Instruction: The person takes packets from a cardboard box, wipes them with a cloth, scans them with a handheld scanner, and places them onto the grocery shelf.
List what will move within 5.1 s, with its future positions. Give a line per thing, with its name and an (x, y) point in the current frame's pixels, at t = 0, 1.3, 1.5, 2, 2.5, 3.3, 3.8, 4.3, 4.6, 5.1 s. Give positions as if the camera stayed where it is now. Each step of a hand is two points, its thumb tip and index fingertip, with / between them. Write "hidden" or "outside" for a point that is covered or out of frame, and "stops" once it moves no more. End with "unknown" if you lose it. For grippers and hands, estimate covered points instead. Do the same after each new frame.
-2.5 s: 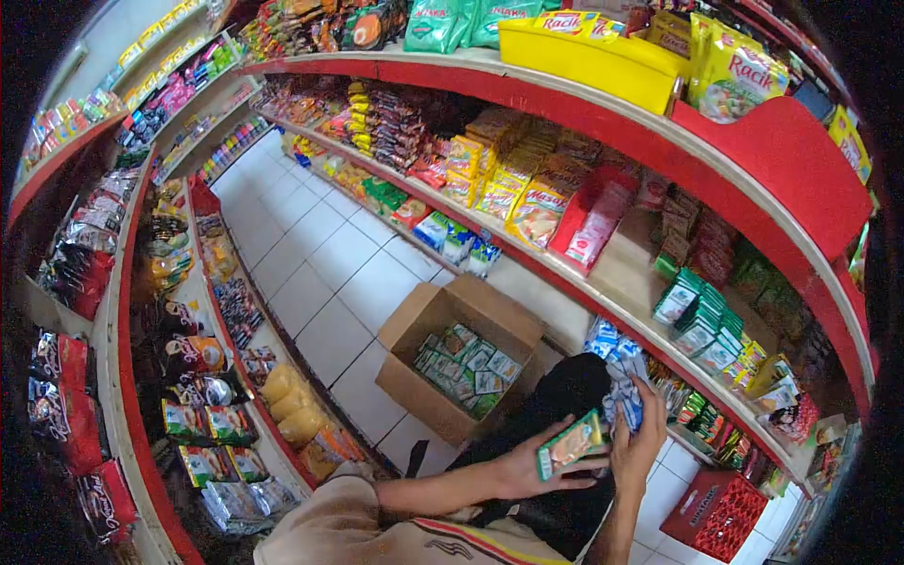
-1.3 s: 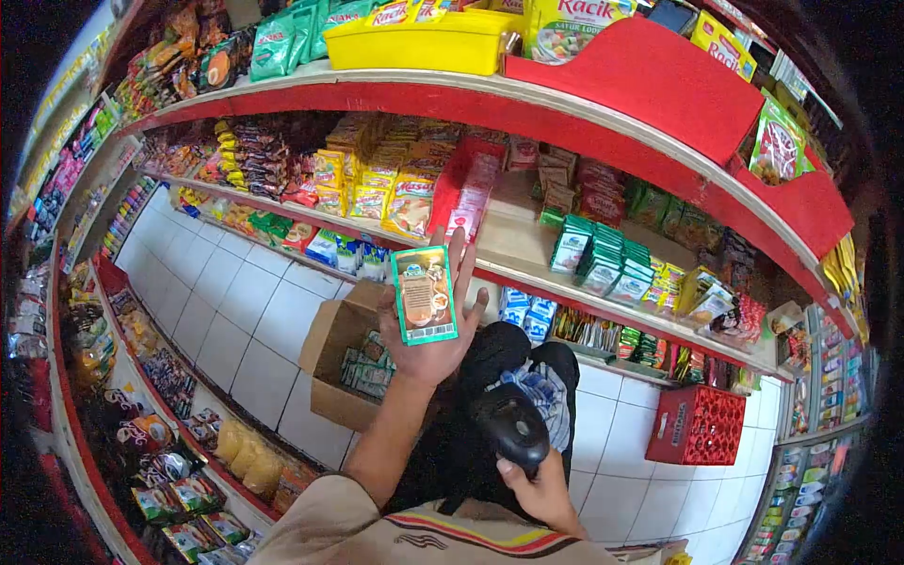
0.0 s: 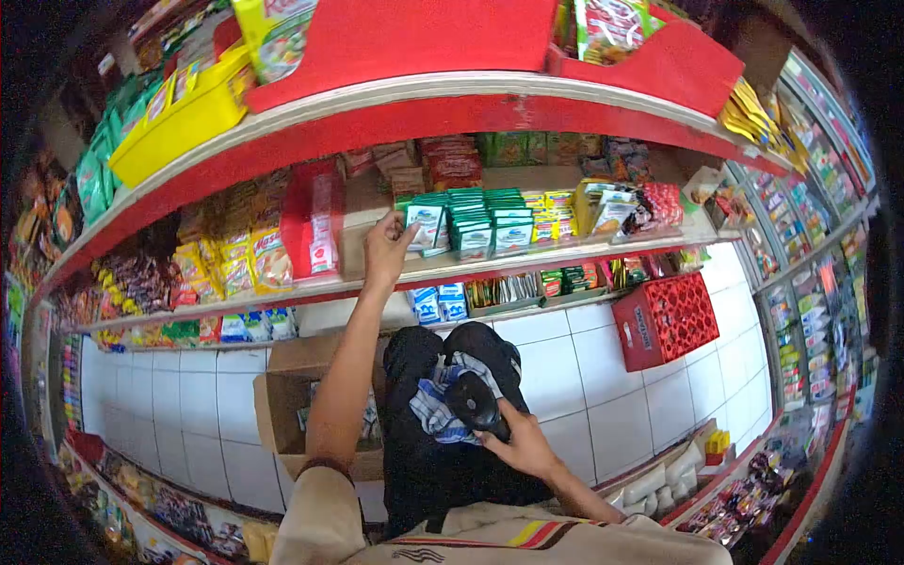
green seasoning packet: hidden hidden hidden hidden (310, 415) (395, 332) (423, 374) (453, 417) (453, 427) (468, 392)
blue and white checked cloth: (441, 403) (441, 403) (436, 400) (452, 393) (459, 386) (428, 372) (447, 384) (454, 343) (440, 352) (479, 328)
black handheld barcode scanner: (476, 404) (454, 475) stops
left hand: (415, 225)/(407, 222) (324, 397)/(332, 397) (375, 409)/(371, 414) (347, 418)/(343, 421) (314, 407)/(309, 411) (391, 399)/(415, 365) (402, 404)/(438, 368) (410, 410)/(447, 377) (421, 413)/(450, 379) (460, 406)/(461, 372)
right hand: (479, 435)/(490, 407) (464, 486)/(443, 452) (458, 431)/(437, 387) (467, 422)/(442, 388) (466, 406)/(465, 378) (441, 428)/(438, 370) (446, 438)/(448, 374) (449, 412)/(457, 352) (448, 412)/(450, 354) (476, 370)/(485, 328)

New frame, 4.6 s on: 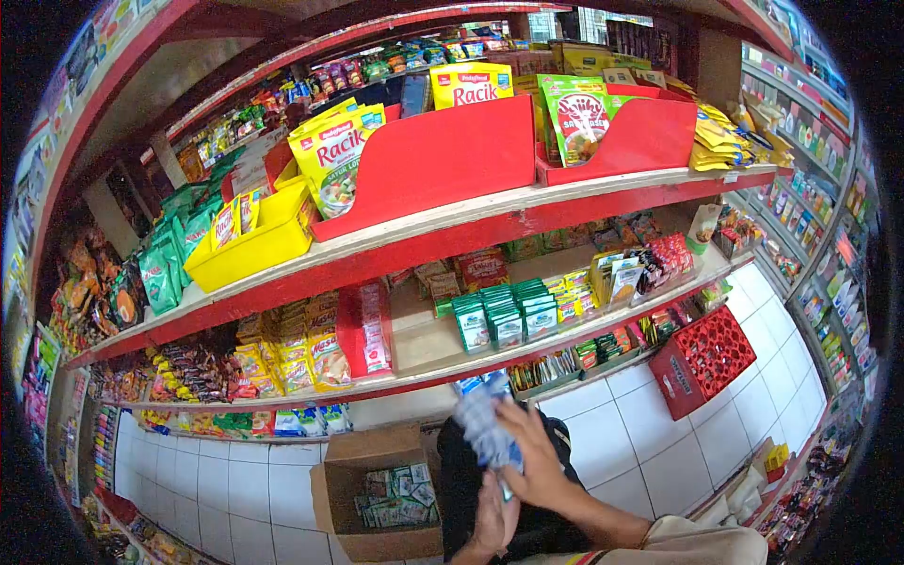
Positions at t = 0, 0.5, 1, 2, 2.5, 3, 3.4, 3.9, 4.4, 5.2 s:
green seasoning packet: (504, 482) (515, 454) (493, 433) (498, 457) (507, 455) (521, 464) (540, 464) (437, 434) (456, 435) (463, 414)
blue and white checked cloth: (487, 421) (515, 401) (510, 410) (500, 407) (515, 399) (549, 402) (569, 381) (524, 460) (499, 493) (499, 493)
black handheld barcode scanner: (504, 531) (504, 531) (504, 531) (504, 531) (504, 531) (504, 531) (504, 531) (504, 531) (504, 531) (522, 469)
left hand: (475, 471)/(499, 444) (509, 464)/(508, 439) (507, 435)/(477, 408) (468, 431)/(506, 409) (478, 426)/(518, 401) (479, 436)/(531, 416) (540, 471)/(547, 432) (423, 430)/(444, 409) (448, 435)/(458, 416) (429, 415)/(469, 397)
right hand: (498, 468)/(496, 420) (520, 434)/(523, 398) (515, 441)/(520, 407) (503, 449)/(511, 399) (521, 443)/(527, 389) (530, 451)/(540, 397) (552, 404)/(560, 366) (513, 516)/(505, 469) (522, 537)/(504, 509) (525, 506)/(522, 473)

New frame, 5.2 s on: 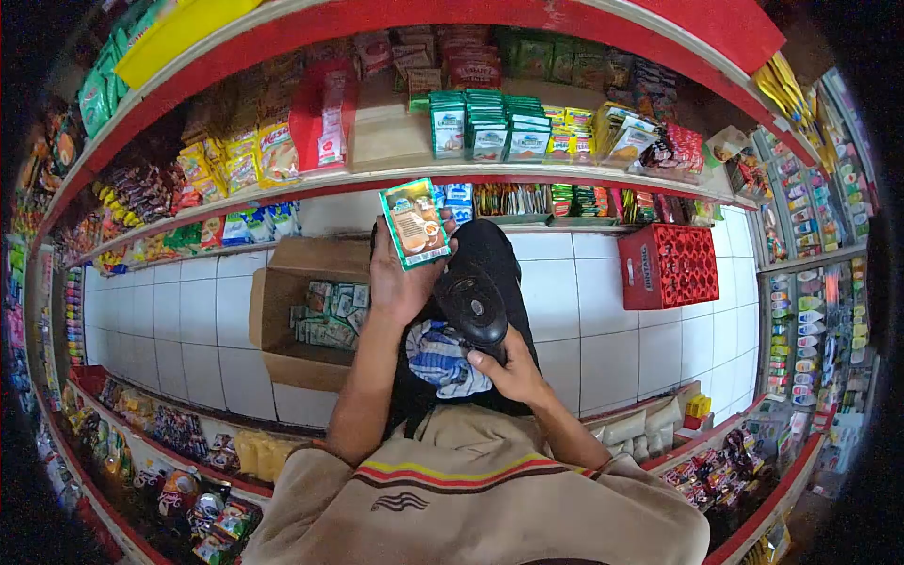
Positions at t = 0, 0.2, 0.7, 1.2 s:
green seasoning packet: (415, 223) (408, 230) (420, 153) (446, 130)
blue and white checked cloth: (444, 357) (444, 357) (444, 357) (438, 318)
black handheld barcode scanner: (473, 308) (471, 323) (440, 388) (446, 385)
left hand: (375, 218)/(427, 203) (375, 224)/(416, 208) (410, 153)/(410, 146) (441, 128)/(430, 122)
right hand: (467, 356)/(471, 312) (472, 366)/(477, 319) (467, 388)/(466, 366) (483, 351)/(491, 338)

